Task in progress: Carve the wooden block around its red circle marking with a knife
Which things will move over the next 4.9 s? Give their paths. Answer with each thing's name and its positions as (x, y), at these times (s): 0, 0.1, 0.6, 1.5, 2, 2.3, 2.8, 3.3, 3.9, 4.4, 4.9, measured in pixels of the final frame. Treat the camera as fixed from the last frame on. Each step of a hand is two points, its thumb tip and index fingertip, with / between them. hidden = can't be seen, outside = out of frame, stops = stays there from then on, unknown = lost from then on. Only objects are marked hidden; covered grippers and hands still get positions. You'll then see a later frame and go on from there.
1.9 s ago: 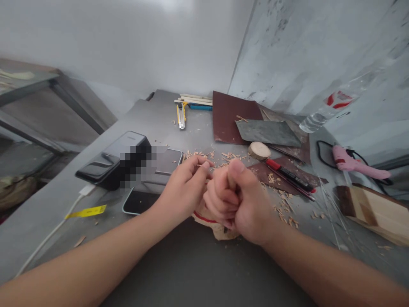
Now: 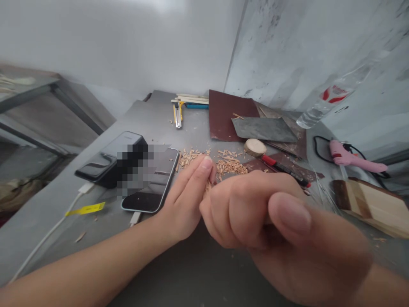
wooden block with red circle and flower marking: (205, 195) (205, 193) (211, 193) (224, 212) (211, 175) (212, 174) (213, 176) (218, 189) (219, 192) (219, 201) (210, 198)
carving knife with wooden handle: (254, 191) (254, 192) (253, 196) (249, 168) (286, 149) (250, 189) (259, 190) (262, 199) (255, 195) (263, 198) (287, 187)
left hand: (210, 155)/(211, 183) (212, 157)/(210, 184) (219, 161)/(208, 176) (245, 216)/(233, 222) (229, 166)/(225, 163) (230, 175)/(223, 169) (235, 182)/(229, 175) (238, 194)/(239, 189) (236, 201)/(237, 186) (237, 201)/(227, 183) (227, 186)/(226, 181)

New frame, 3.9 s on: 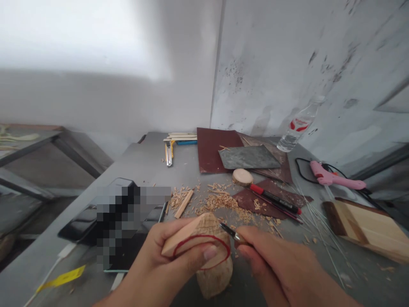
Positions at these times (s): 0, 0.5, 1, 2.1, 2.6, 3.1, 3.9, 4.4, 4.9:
wooden block with red circle and flower marking: (201, 240) (203, 250) (197, 245) (203, 240) (205, 237) (206, 234) (208, 233) (208, 232) (205, 234)
carving knife with wooden handle: (238, 237) (243, 242) (260, 228) (236, 227) (259, 205) (236, 211) (240, 201) (241, 204) (239, 209)
rough round wooden slice: (215, 277) (215, 277) (215, 277) (229, 248) (228, 256) stops
left hand: (217, 250)/(219, 230) (219, 248)/(211, 225) (213, 228)/(214, 220) (214, 274)/(220, 236) (213, 264)/(220, 222) (212, 259)/(217, 220) (216, 257)/(215, 213) (217, 257)/(218, 215) (216, 255)/(217, 218)
right hand: (238, 242)/(237, 267) (243, 240)/(254, 273) (251, 236)/(243, 223) (232, 266)/(224, 223) (251, 209)/(249, 237) (225, 199)/(242, 220) (232, 182)/(247, 212) (233, 189)/(249, 218) (224, 215)/(246, 254)

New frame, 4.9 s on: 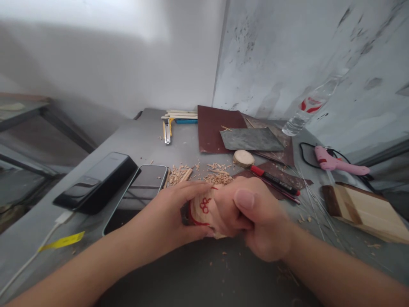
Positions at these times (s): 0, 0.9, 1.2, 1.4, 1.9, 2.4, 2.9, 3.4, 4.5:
carving knife with wooden handle: (243, 184) (238, 193) (247, 184) (231, 219) (249, 191) (249, 180) (240, 192) (258, 184) (247, 186)
right hand: (230, 183)/(249, 226) (240, 155)/(248, 189) (243, 162)/(253, 199) (246, 160)/(249, 194) (242, 164)/(257, 205) (245, 155)/(259, 193) (234, 154)/(247, 183) (253, 162)/(265, 202) (248, 161)/(257, 200)

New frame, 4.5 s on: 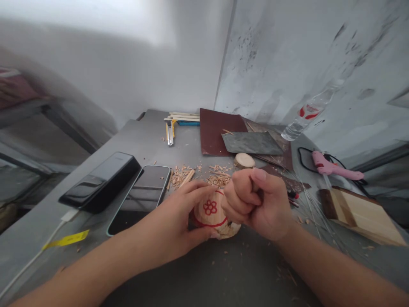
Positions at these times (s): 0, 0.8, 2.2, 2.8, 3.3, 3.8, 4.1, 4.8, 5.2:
carving knife with wooden handle: (252, 188) (255, 182) (245, 181) (255, 175) (257, 179) (249, 185) (244, 189) (264, 183) (232, 196)
right hand: (254, 164)/(260, 201) (252, 164)/(260, 200) (248, 160)/(258, 198) (250, 156)/(258, 186) (256, 156)/(263, 193) (253, 151)/(259, 179) (245, 152)/(253, 180) (260, 163)/(267, 200) (230, 161)/(242, 196)

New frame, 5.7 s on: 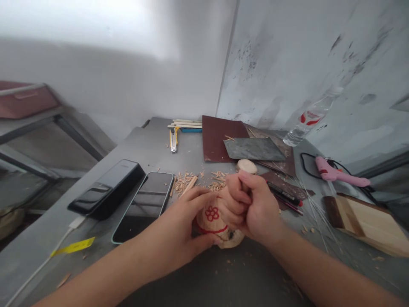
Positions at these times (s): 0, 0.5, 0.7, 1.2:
right hand: (236, 171)/(249, 203) (233, 165)/(242, 197) (232, 163)/(241, 192) (242, 189)/(241, 229)

